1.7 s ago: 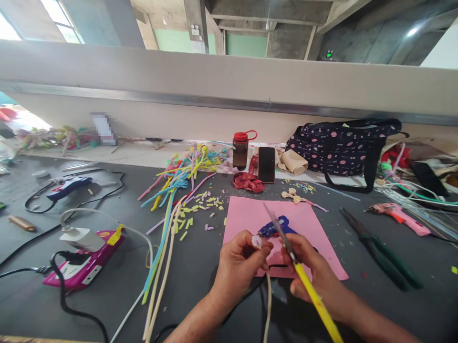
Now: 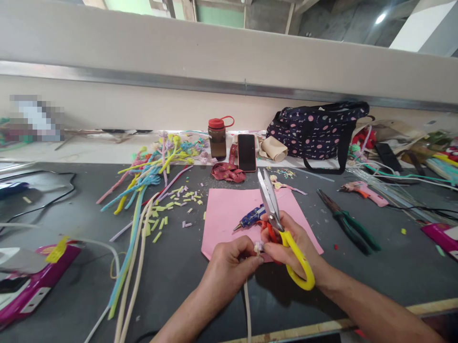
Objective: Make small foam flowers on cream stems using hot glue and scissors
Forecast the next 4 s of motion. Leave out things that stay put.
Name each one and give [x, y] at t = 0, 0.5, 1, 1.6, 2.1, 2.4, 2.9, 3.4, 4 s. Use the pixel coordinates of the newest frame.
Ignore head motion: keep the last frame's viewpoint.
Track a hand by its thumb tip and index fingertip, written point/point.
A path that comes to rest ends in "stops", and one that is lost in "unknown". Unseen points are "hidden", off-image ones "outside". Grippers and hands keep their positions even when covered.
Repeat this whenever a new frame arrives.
scissors with yellow and red handles: [281, 231] [279, 232] [281, 231] [267, 260] [264, 264] stops
cream stem with small foam flower: [246, 293] [244, 294] [245, 283] [251, 283] stops
left hand: [260, 260]/[255, 265] [260, 259]/[254, 265] [253, 243]/[243, 249] [247, 240]/[240, 247] [248, 242]/[239, 253] [247, 243]/[240, 250] [248, 243]/[247, 244] [249, 245]/[248, 242] [246, 242]/[247, 238]
right hand: [265, 249]/[264, 225] [263, 250]/[262, 226] [267, 244]/[265, 221] [262, 273]/[258, 232] [262, 277]/[255, 234] [262, 276]/[255, 234] [261, 279]/[253, 237] stops

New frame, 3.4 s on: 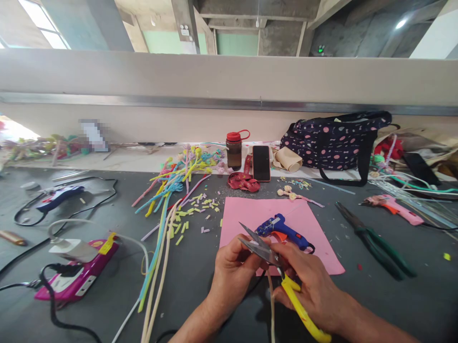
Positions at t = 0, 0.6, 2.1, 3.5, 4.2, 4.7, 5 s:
scissors with yellow and red handles: [283, 274] [284, 275] [330, 252] [341, 274] stops
cream stem with small foam flower: [271, 293] [270, 293] [260, 283] [248, 293] [248, 292] [253, 287] [253, 287]
left hand: [266, 252]/[265, 249] [263, 249]/[264, 245] [258, 249]/[257, 254] [268, 257]/[273, 269] [265, 250]/[272, 262] [262, 244]/[268, 254] [260, 243]/[264, 248]
right hand: [275, 291]/[270, 248] [276, 291]/[271, 249] [325, 255]/[322, 231] [304, 254]/[284, 243] [291, 242]/[277, 227] [295, 238]/[283, 229] [296, 227]/[294, 226]

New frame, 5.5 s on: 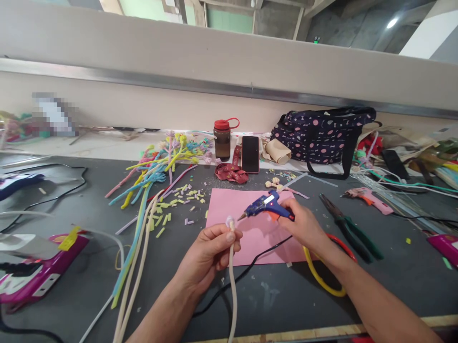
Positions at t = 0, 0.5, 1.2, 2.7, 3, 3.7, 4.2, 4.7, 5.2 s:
cream stem with small foam flower: [233, 279] [225, 273] [244, 266] [249, 263] [246, 263] [245, 265] stops
blue hot glue gun: [268, 203] [295, 195] [314, 186] [283, 222] [286, 221] [290, 219] [289, 222] stops
left hand: [236, 233]/[238, 238] [223, 219]/[229, 222] [237, 207]/[243, 211] [239, 216]/[244, 219] [241, 217]/[248, 221] [243, 219]/[250, 224] [243, 219]/[247, 224] stops
right hand: [280, 216]/[278, 211] [294, 214]/[294, 205] [312, 205]/[308, 197] [293, 242]/[287, 234] [293, 246]/[289, 239] [294, 244]/[286, 234] [293, 248]/[288, 237] stops

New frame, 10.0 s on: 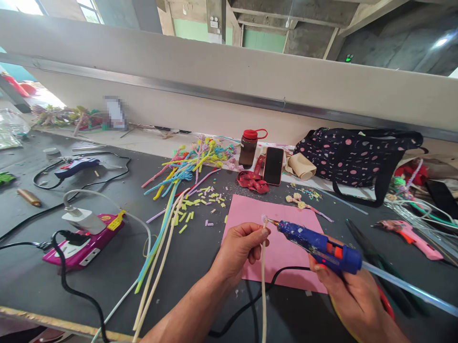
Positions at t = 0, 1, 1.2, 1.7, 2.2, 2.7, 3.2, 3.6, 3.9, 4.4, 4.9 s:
cream stem with small foam flower: [263, 281] [263, 282] [263, 280] [261, 275] [261, 293] [259, 296] [264, 311] [235, 302] [231, 295] [247, 284] [239, 276]
blue hot glue gun: [320, 247] [317, 247] [317, 248] [312, 229] [284, 235] [292, 243] [292, 253] [292, 264] stops
left hand: [269, 229]/[269, 237] [269, 229]/[268, 239] [268, 229]/[268, 238] [258, 220]/[259, 228] [273, 238]/[272, 247] [270, 241]/[271, 251] [277, 266]/[279, 277] [243, 266]/[247, 274] [238, 257]/[242, 267] [257, 238]/[257, 253] [250, 229]/[251, 242]
right hand: [318, 270]/[310, 263] [317, 271]/[307, 259] [317, 271]/[306, 254] [313, 244]/[309, 256] [284, 244]/[282, 238] [295, 260]/[292, 240] [244, 229]/[237, 230] [208, 223]/[204, 225] [207, 223]/[204, 223] [213, 225]/[208, 225] [208, 207]/[208, 207]

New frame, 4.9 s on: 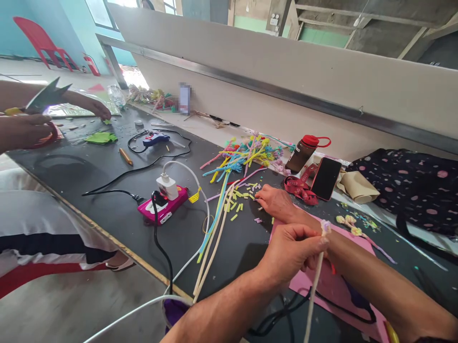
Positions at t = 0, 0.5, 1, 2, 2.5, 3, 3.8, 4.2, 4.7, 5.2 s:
cream stem with small foam flower: [315, 284] [314, 284] [324, 288] [321, 293] [321, 295] stops
small lilac foam piece: [255, 197] [269, 200] [322, 226] [328, 224] [324, 234] [324, 238] [322, 238] [322, 238] [325, 240] [328, 242]
left hand: [333, 240]/[327, 253] [326, 232]/[322, 246] [319, 224]/[317, 234] [315, 224]/[311, 233] [321, 232]/[318, 242] [321, 231]/[317, 244] [321, 232]/[315, 242] [318, 230]/[314, 240] [325, 237]/[319, 246] [327, 239]/[322, 249]
right hand: [258, 200]/[256, 200] [274, 199]/[270, 200] [328, 227]/[323, 228] [337, 231]/[328, 222] [327, 237]/[326, 238] [328, 237]/[329, 241] [330, 233]/[328, 238] [328, 238]/[323, 235] [330, 239]/[329, 243] [332, 242]/[327, 245]

